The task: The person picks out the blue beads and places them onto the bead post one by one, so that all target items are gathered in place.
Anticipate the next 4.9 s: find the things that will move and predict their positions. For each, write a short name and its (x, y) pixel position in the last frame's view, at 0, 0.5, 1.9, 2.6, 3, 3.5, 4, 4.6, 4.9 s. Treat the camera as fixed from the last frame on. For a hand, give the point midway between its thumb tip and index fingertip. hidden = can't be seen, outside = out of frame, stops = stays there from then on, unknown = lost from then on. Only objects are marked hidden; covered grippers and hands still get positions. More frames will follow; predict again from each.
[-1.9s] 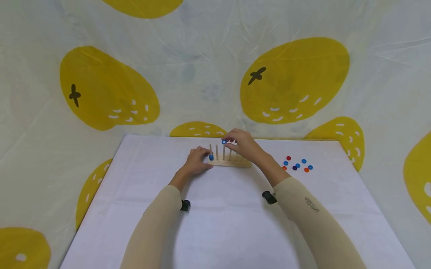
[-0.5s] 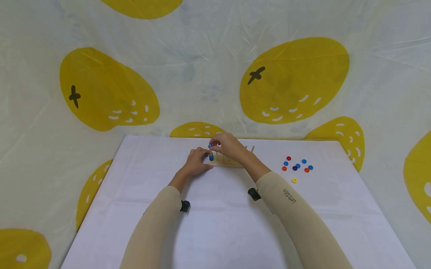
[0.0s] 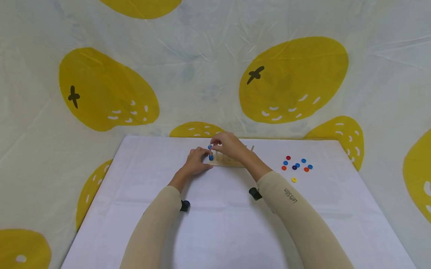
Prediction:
blue bead: (286, 163) (286, 163) hidden (285, 162) (285, 163) (286, 162) (283, 156) (265, 145) (255, 141)
right hand: (215, 147) (219, 144) (284, 157) (289, 164) (290, 165) (289, 164) (287, 157) (269, 147) (258, 142)

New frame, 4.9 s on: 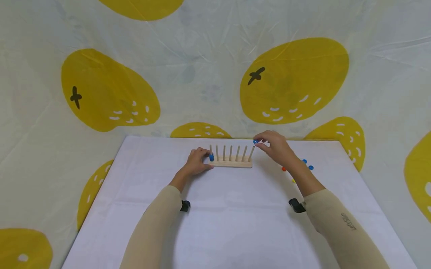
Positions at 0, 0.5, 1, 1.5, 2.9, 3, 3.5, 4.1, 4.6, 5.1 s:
blue bead: (255, 141) (233, 140) (218, 140) (210, 142) (211, 154) stops
right hand: (259, 143) (237, 142) (222, 143) (213, 144) (216, 147) (216, 147) (226, 145) (258, 150) (288, 154) (301, 161)

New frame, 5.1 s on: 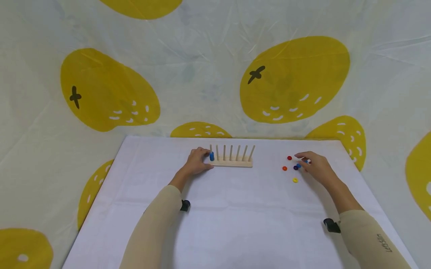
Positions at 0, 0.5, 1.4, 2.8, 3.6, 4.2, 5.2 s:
blue bead: (298, 166) (299, 165) (299, 167) (280, 152) (242, 141) (216, 142) (211, 145)
right hand: (302, 160) (302, 166) (303, 168) (284, 154) (245, 143) (219, 143) (213, 146)

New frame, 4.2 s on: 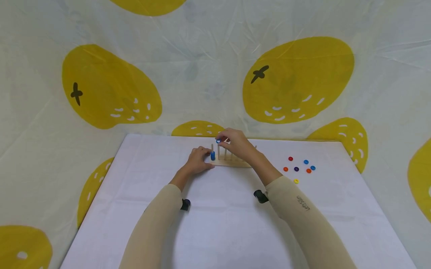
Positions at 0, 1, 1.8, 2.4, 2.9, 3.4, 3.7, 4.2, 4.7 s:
blue bead: (218, 141) (212, 144) (212, 146) (212, 152) stops
right hand: (221, 142) (215, 145) (217, 146) (224, 142) (249, 142) (283, 146) (304, 149) (317, 159) (318, 169)

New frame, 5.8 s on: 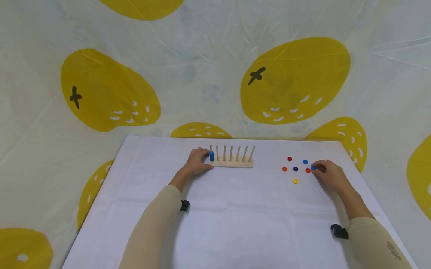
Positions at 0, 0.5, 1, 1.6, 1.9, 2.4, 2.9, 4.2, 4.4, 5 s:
blue bead: (314, 168) (315, 168) (306, 161) (289, 154) (277, 148) (255, 142) (238, 140) (210, 145) stops
right hand: (317, 170) (318, 170) (311, 164) (293, 156) (281, 151) (259, 144) (241, 141) (214, 147) stops

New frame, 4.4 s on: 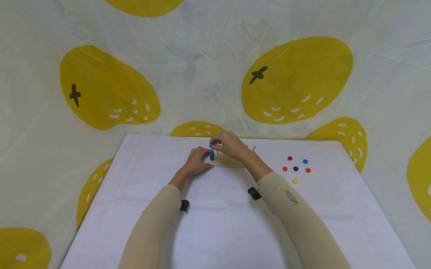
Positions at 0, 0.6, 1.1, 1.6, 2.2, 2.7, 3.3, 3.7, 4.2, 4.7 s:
right hand: (215, 147) (216, 147) (217, 145) (226, 144) (255, 143) (287, 149) (308, 157) (311, 159) (309, 162) (309, 163)

